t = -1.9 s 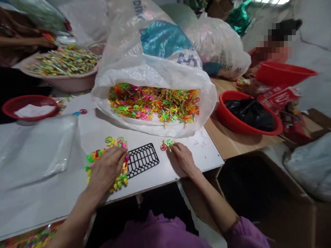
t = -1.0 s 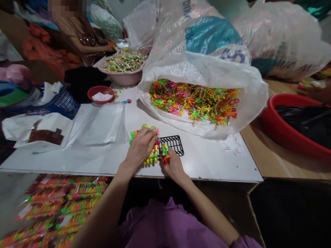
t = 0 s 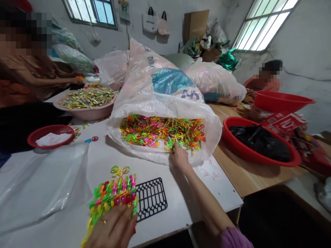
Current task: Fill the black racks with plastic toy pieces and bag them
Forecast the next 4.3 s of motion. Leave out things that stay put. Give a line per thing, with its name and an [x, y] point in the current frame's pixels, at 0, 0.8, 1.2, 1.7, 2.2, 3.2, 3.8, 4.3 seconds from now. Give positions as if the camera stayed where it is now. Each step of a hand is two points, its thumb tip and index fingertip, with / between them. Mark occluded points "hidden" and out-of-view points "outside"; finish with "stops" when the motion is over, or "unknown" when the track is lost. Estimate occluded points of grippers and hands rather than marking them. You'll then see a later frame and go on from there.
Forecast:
black plastic rack with toy pieces: [130, 205] [131, 210] [128, 215] [128, 209] [120, 211] [119, 212] [122, 199] [116, 209]
yellow-green toy bicycle: [171, 145] [148, 173] [150, 180] [140, 189] hidden hidden hidden hidden
green toy bicycle: hidden hidden hidden hidden hidden [156, 171] [136, 201] [129, 206]
left hand: [126, 222]/[137, 212] [144, 185]/[140, 179] [131, 186]/[130, 183] [139, 192]/[141, 187] [126, 199]/[134, 197] [129, 191]/[128, 193] [134, 215]/[134, 203] [128, 222]/[135, 213]
right hand: [174, 151]/[173, 147] [151, 183]/[151, 178] [150, 192]/[147, 190] [142, 191]/[137, 190] [145, 141]/[140, 136] [159, 173]/[158, 173] [139, 209]/[133, 207] [143, 204]/[138, 205]

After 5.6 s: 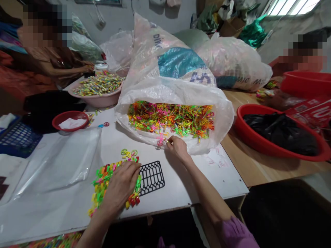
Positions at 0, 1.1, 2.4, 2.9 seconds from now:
black plastic rack with toy pieces: [130, 183] [122, 185] [123, 194] [122, 186]
green and orange toy bicycle: hidden hidden [169, 160] [152, 165]
left hand: [139, 169]/[142, 166] [140, 169]/[143, 168] [137, 178]/[137, 177] [133, 166]/[134, 167]
right hand: [168, 143]/[168, 142] [143, 170]/[141, 169] [177, 153]/[172, 149] [160, 170]/[159, 169]

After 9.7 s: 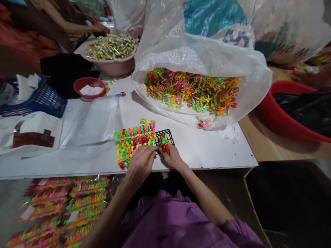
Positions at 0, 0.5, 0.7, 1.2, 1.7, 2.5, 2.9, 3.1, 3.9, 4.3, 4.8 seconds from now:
black plastic rack with toy pieces: [145, 145] [145, 145] [145, 145] [149, 144] [149, 150] [151, 151] [151, 151] [151, 151] [148, 151] [148, 150] [148, 148]
pink toy bicycle with red wheel: [205, 124] [205, 124] [205, 124] [205, 124] [201, 118] [187, 136] [177, 132] [183, 136] [169, 136] [165, 136] hidden
left hand: [154, 152]/[158, 148] [155, 153]/[159, 148] [161, 156]/[160, 148] [160, 156]/[162, 152] [159, 150]/[163, 147] [171, 135]/[167, 124] [190, 135]/[185, 122] [189, 137]/[182, 119] [161, 138]/[164, 134] [167, 141]/[167, 136] [163, 138]/[164, 141]
right hand: [160, 148]/[157, 149] [161, 151]/[158, 151] [162, 153]/[158, 151] [161, 155]/[157, 154] [202, 120]/[202, 119] [190, 141]/[192, 141] [182, 144]/[184, 144] [192, 139]/[196, 141] [167, 140]/[166, 140] [165, 143]/[161, 140] [173, 123]/[169, 122]

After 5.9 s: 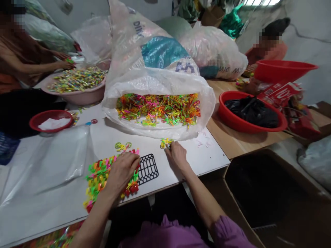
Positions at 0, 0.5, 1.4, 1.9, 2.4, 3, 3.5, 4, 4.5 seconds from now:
black plastic rack with toy pieces: [123, 176] [118, 174] [118, 175] [119, 170] [122, 175] [119, 180] [117, 181] [117, 181] [116, 177]
yellow toy bicycle: [166, 143] [150, 162] hidden hidden hidden hidden hidden hidden hidden
pale yellow toy bicycle: hidden hidden [149, 121] [149, 121] [160, 146] [149, 151] [146, 155] [151, 157] [139, 154]
left hand: [139, 159]/[139, 161] [131, 163]/[134, 158] [133, 183]/[140, 175] [132, 183]/[138, 175] [136, 156]/[136, 154] [137, 160]/[137, 157] [143, 164]/[139, 160] [136, 160]/[135, 158] [140, 163]/[142, 159]
right hand: [167, 149]/[171, 148] [143, 171]/[143, 168] [156, 146]/[152, 145] [162, 126]/[157, 124] [168, 149]/[169, 146] [150, 159]/[155, 159] [146, 162]/[146, 160] [148, 164]/[148, 163] [142, 165]/[139, 163]

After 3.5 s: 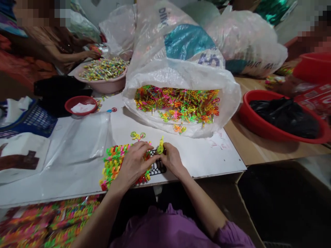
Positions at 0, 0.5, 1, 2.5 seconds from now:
orange and yellow toy bicycle: [179, 129] [179, 129] [179, 129] [158, 164]
left hand: [159, 154]/[156, 149] [153, 150]/[151, 148] [156, 153]/[157, 149] [157, 174]/[160, 166]
right hand: [160, 153]/[160, 151] [161, 155]/[162, 154] [156, 155]/[153, 153] [160, 172]/[156, 170]

